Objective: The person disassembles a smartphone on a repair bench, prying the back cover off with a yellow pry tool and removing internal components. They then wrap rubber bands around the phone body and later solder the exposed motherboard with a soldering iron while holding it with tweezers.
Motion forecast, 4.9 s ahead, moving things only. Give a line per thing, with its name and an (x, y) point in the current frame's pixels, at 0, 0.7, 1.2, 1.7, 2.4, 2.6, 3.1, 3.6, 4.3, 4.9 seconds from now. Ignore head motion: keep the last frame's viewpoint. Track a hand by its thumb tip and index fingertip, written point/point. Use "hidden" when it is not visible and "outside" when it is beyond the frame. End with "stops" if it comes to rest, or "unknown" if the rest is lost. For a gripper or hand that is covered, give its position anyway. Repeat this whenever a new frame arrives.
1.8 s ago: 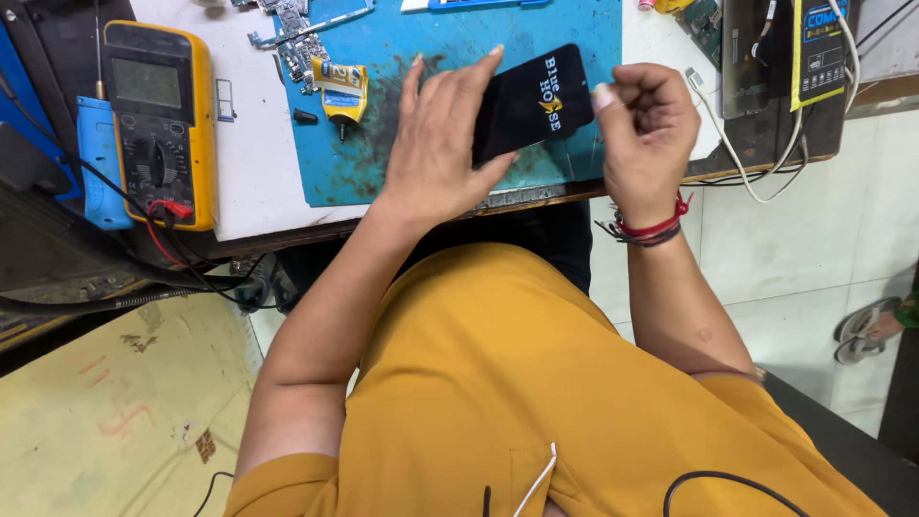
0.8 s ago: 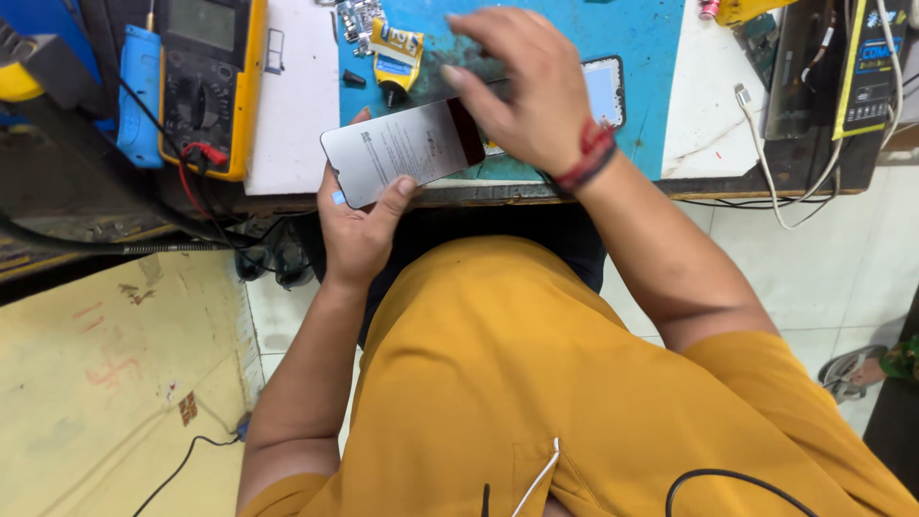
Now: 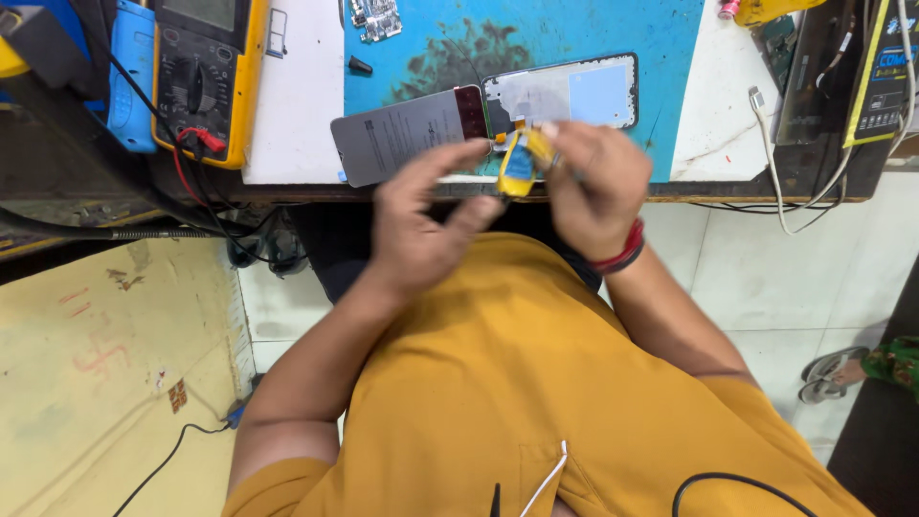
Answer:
yellow glue tube: (523, 159) (639, 95) (531, 79) (524, 79) (527, 81) (533, 80) (561, 74) (600, 66) stops
left hand: (490, 197)/(471, 145) (560, 197)/(552, 166) (532, 174)/(522, 157) (529, 180)/(520, 164) (526, 187)/(516, 165) (529, 185)/(517, 162) (528, 186)/(514, 166) (531, 186)/(514, 171) (533, 186)/(515, 170) (553, 195)/(516, 171)
right hand: (551, 150)/(550, 128) (610, 111)/(613, 89) (525, 80)/(530, 65) (516, 82)/(522, 60) (526, 79)/(528, 64) (534, 79)/(536, 66) (559, 71)/(564, 61) (599, 56)/(609, 65) stops

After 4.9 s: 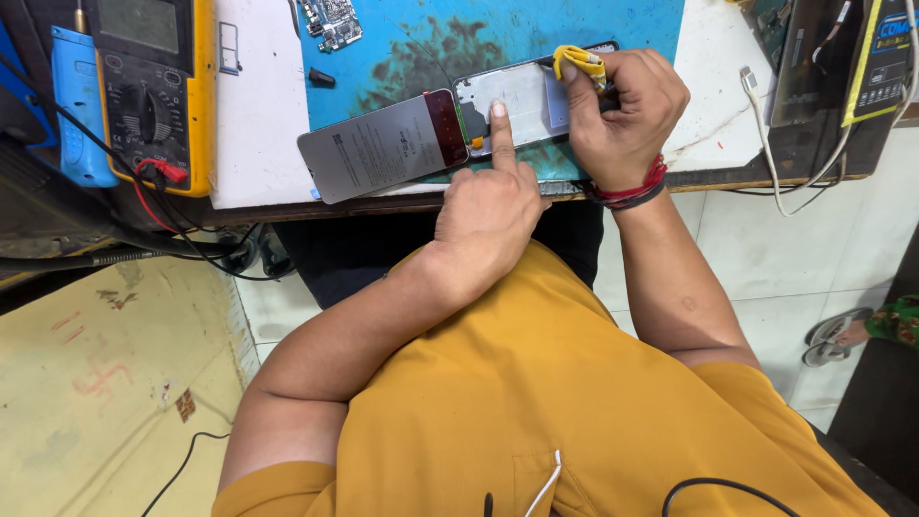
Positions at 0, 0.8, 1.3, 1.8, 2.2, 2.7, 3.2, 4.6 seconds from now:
yellow glue tube: (577, 63) (616, 63) (573, 81) (565, 77) (568, 76) (574, 75) (581, 73) (635, 65)
left hand: (534, 201)/(494, 179) (520, 194)/(492, 179) (518, 193)/(495, 178) (529, 195)/(495, 182) (531, 198)/(495, 182) (517, 191)/(493, 181) (532, 197)/(494, 182) (533, 199)/(494, 180)
right hand: (568, 58)/(585, 67) (598, 61)/(613, 53) (554, 80)/(553, 53) (550, 73)/(547, 51) (550, 71)/(552, 49) (552, 70)/(557, 49) (561, 68)/(565, 47) (612, 57)/(620, 36)

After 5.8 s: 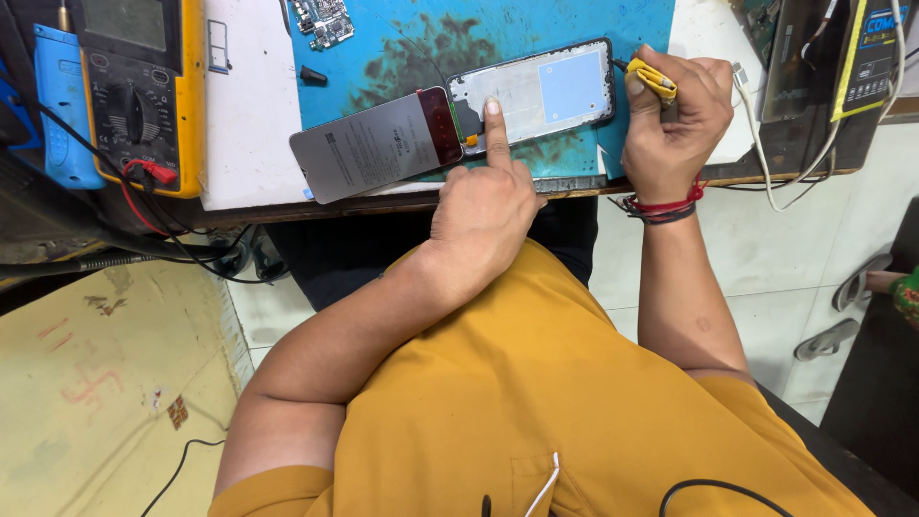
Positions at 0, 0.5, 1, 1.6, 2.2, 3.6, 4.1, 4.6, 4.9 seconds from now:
yellow glue tube: (650, 79) (620, 104) (656, 130) (654, 125) (649, 129) (515, 129) (498, 136) stops
left hand: (532, 201)/(486, 178) (532, 201)/(487, 177) (536, 205)/(488, 181) (536, 204)/(487, 183) (535, 205)/(486, 183) (488, 100)/(453, 51) stops
right hand: (627, 71)/(639, 49) (604, 97)/(611, 78) (632, 121)/(645, 104) (630, 117)/(643, 102) (628, 120)/(639, 104) (507, 144)/(497, 120) (495, 155)/(480, 133) stops

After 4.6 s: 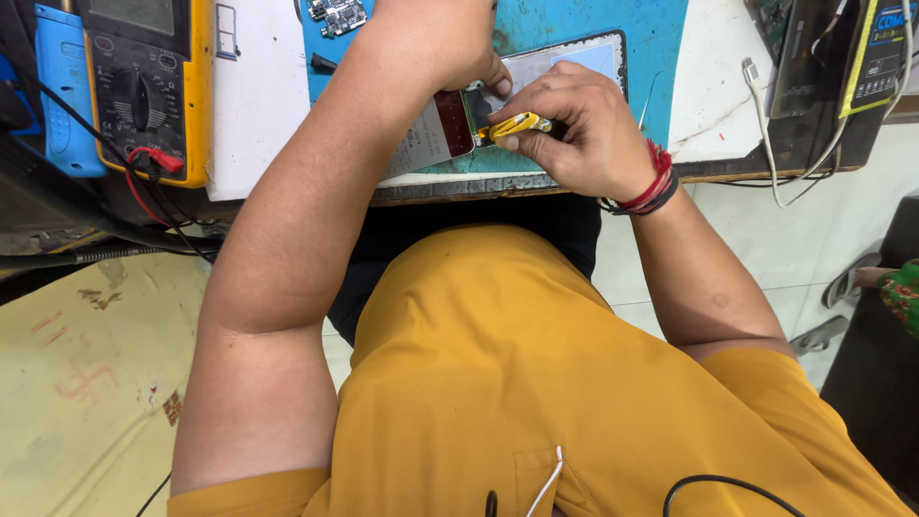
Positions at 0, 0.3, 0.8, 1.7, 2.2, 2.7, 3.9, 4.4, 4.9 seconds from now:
yellow glue tube: (517, 126) (518, 126) (521, 126) (521, 122) (526, 119) (522, 121) (543, 118) (558, 113) (582, 108)
right hand: (511, 146)/(499, 122) (513, 147)/(501, 121) (515, 147)/(500, 121) (508, 149)/(496, 127) (512, 146)/(502, 127) (514, 144)/(505, 126) (533, 139)/(522, 122) (546, 138)/(538, 116) (569, 131)/(562, 109)

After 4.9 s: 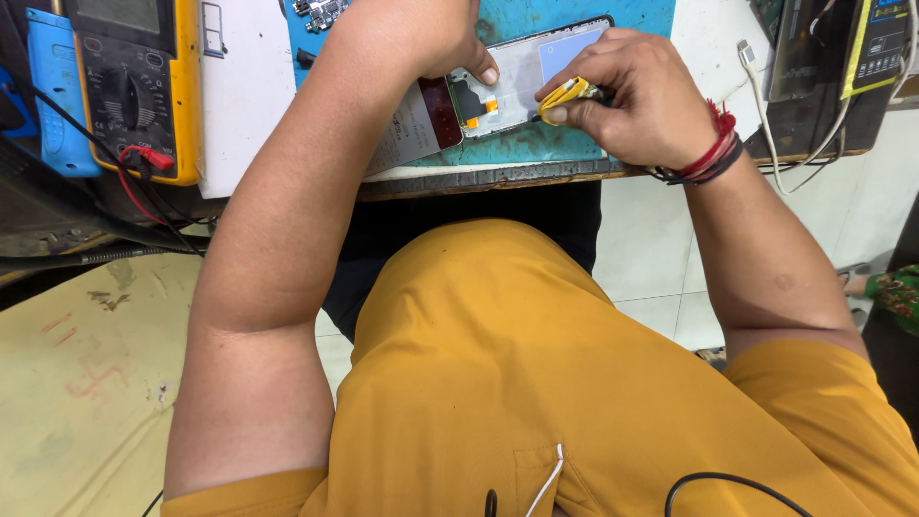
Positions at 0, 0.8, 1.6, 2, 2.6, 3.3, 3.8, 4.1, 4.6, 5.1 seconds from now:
black phone display panel with grey back: (418, 124) (418, 124) (418, 124) (407, 133) (416, 127) (567, 4) (588, 11) stops
yellow glue tube: (566, 93) (616, 82) (731, 49) (741, 104) (791, 58) (764, 55) (628, 94) (501, 82) (455, 73) (446, 76)
left hand: (496, 80)/(457, 37) (497, 79)/(457, 38) (493, 60)/outside (417, 187)/(363, 97) (452, 173)/(378, 53) outside unknown
right hand: (554, 118)/(545, 95) (613, 101)/(605, 84) (703, 64)/(712, 46) (723, 104)/(733, 79) (776, 61)/(785, 37) (749, 57)/(758, 29) (608, 89)/(632, 50) (491, 89)/(486, 57) (444, 76)/(437, 49) (434, 77)/(429, 50)

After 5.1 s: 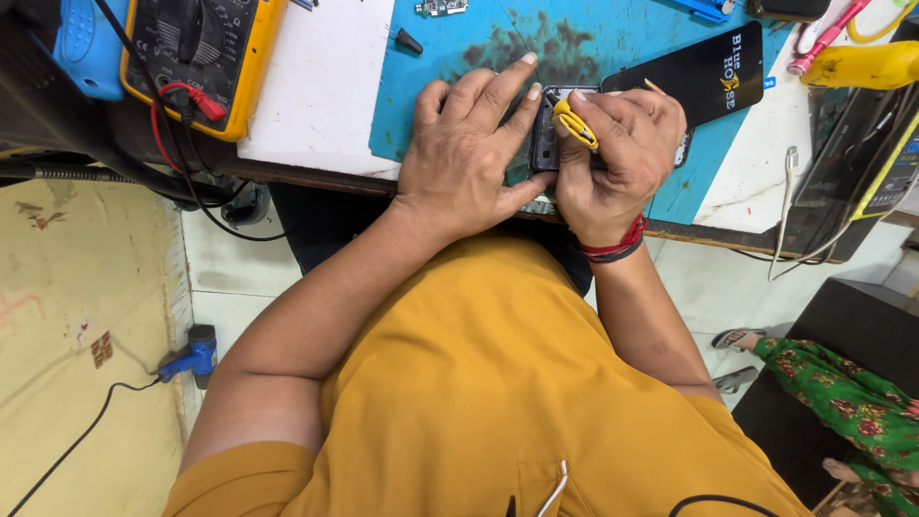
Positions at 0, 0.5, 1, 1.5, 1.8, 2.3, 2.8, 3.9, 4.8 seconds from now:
yellow glue tube: (574, 124) (575, 127) (576, 141) (575, 166) (575, 186) (580, 194) (589, 188) (586, 125) (607, 123)
left hand: (543, 183)/(532, 95) (545, 185)/(532, 95) (547, 183)/(533, 98) (541, 186)/(536, 101) (542, 188)/(537, 103) (543, 193)/(538, 106) (549, 188)/(533, 111) (549, 181)/(530, 102) (549, 180)/(550, 123)
right hand: (557, 117)/(570, 95) (558, 122)/(571, 102) (560, 133)/(572, 117) (570, 163)/(569, 143) (566, 182)/(567, 162) (570, 192)/(570, 178) (579, 190)/(581, 179) (578, 121)/(581, 99) (591, 113)/(605, 95)

